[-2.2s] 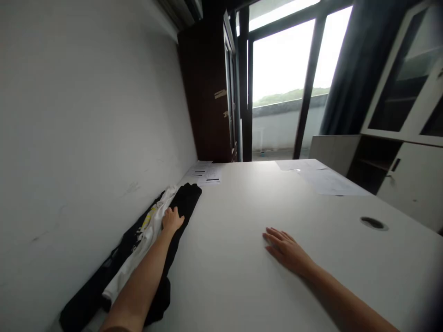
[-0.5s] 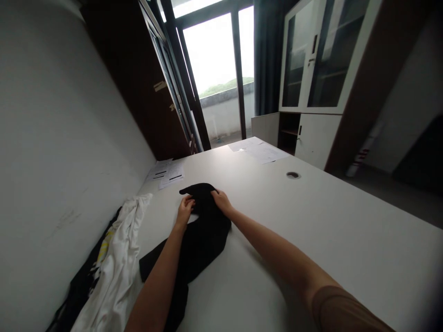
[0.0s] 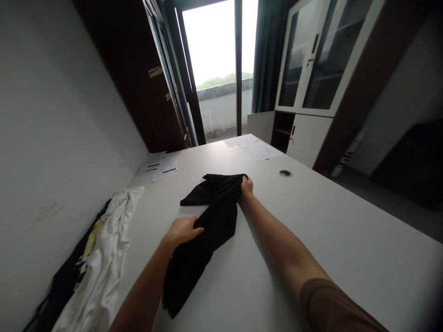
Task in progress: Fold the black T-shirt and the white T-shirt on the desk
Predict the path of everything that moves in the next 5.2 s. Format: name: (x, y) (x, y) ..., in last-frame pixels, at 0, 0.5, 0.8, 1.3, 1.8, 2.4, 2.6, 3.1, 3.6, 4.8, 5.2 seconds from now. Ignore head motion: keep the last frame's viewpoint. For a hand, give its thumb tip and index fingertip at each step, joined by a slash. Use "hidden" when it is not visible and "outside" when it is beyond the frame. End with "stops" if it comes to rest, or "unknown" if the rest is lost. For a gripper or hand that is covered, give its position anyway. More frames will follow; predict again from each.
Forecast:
black T-shirt with pink lettering: (211, 226) (230, 254) (228, 249) (222, 243) (217, 239) (217, 237) (217, 235) (215, 237) (217, 245) (215, 241) (216, 240)
left hand: (203, 229)/(199, 226) (221, 215)/(223, 209) (214, 194)/(211, 194) (168, 196)/(168, 198) (173, 197)/(172, 192) (209, 229)/(210, 216) (207, 240)/(209, 221) (178, 236)/(177, 225) (164, 280)/(166, 261) (196, 196)/(193, 191) (188, 186)/(183, 183)

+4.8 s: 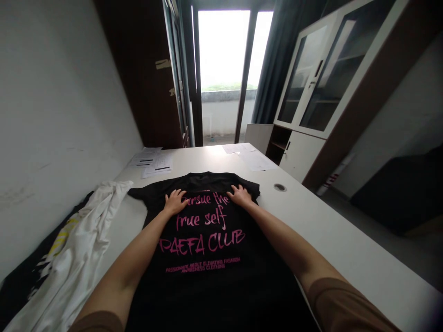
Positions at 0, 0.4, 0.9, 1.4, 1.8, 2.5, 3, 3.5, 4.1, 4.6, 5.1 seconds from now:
black T-shirt with pink lettering: (203, 249) (204, 248) (190, 239) (192, 236) (191, 233) (195, 234) (193, 235) stops
left hand: (189, 199)/(186, 193) (181, 187)/(176, 183) (171, 182)/(166, 178) (197, 197)/(196, 190) (270, 291)/(272, 261) (264, 270)/(272, 270) (261, 262)/(260, 279) (294, 320)/(284, 276) (274, 292)/(286, 287) outside/(290, 311) (269, 290)/(275, 289)
right hand: (228, 192)/(233, 186) (232, 183)/(236, 178) (220, 186)/(222, 180) (248, 184)/(252, 181) (247, 186)/(249, 182) (246, 179)/(247, 176) (241, 181)/(239, 179) (252, 175)/(253, 174) (242, 178)/(242, 173) (239, 176)/(239, 173) (239, 171)/(240, 165)

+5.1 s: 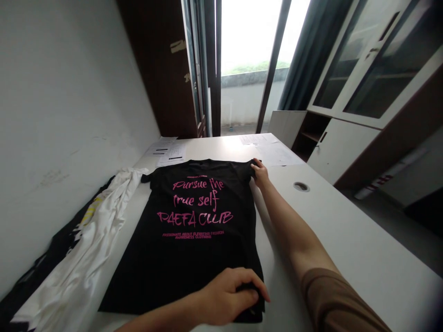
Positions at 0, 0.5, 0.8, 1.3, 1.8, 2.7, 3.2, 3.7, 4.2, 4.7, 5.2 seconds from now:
left hand: (260, 298)/(268, 298) (228, 281)/(234, 287) (214, 278)/(221, 278) (222, 277)/(234, 272) (284, 331)/(296, 331) (160, 175)/(158, 174) (155, 171)/(154, 171) (143, 178)/(140, 171) (172, 179)/(170, 174) (180, 177)/(176, 172) (178, 174)/(178, 171)
right hand: (251, 165)/(254, 158) (232, 161)/(236, 153) (232, 170)/(234, 164) (260, 170)/(262, 166) (271, 176)/(267, 173) (263, 178)/(260, 177) (256, 180)/(254, 180) (257, 180)/(254, 180) (256, 180)/(254, 180) (256, 178)/(258, 176) (268, 178)/(277, 175)

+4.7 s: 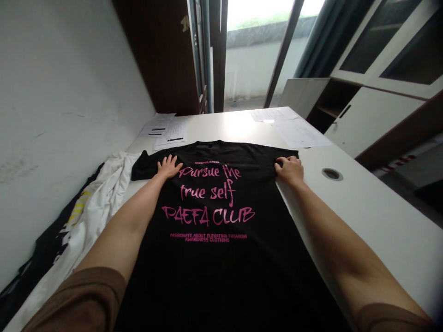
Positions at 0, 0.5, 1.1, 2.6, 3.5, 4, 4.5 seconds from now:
black T-shirt with pink lettering: (208, 227) (209, 224) (209, 225) (205, 237) (191, 237) (188, 236) (185, 237)
left hand: (182, 164)/(177, 157) (180, 160)/(179, 157) (167, 195)/(164, 185) outside (208, 322)/(231, 311) outside/(228, 324) (209, 306)/(217, 304)
right hand: (275, 163)/(276, 161) (290, 163)/(301, 159) (294, 163)/(290, 156) (279, 140)/(278, 132) (194, 148)/(197, 138) (184, 155)/(185, 146) (212, 161)/(208, 160)

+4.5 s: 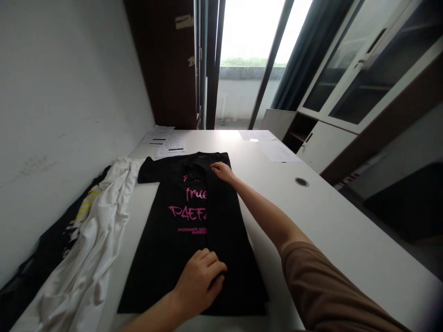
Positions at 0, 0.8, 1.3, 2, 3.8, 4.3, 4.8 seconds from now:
left hand: (221, 274)/(227, 273) (259, 310)/(259, 309) (270, 316)/(271, 306) outside/(287, 312) (150, 179)/(141, 177) (153, 165)/(153, 168) unknown
right hand: (213, 168)/(210, 167) (225, 186)/(226, 178) unknown

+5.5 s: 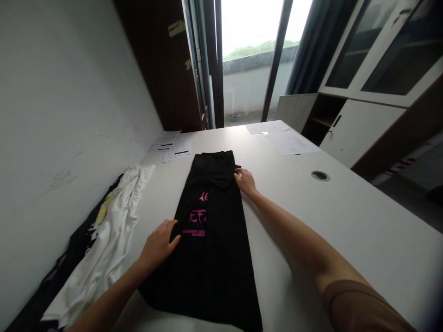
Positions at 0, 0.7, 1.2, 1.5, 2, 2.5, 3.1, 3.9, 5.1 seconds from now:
black T-shirt with pink lettering: (210, 229) (213, 229) (215, 227) (215, 226) (220, 227) stops
left hand: (179, 234)/(180, 221) (198, 266)/(197, 261) (213, 315)/(227, 293) (215, 258)/(220, 244) (220, 222)/(217, 202) (222, 223)/(220, 206) (220, 223)/(218, 207) unknown
right hand: (236, 174)/(235, 170) (231, 155)/(231, 154) (235, 155)/(238, 152) (230, 164)/(234, 154) (234, 154)/(239, 145) (231, 161)/(229, 156) (210, 163)/(207, 160) (216, 161)/(217, 159) (211, 169)/(211, 163)

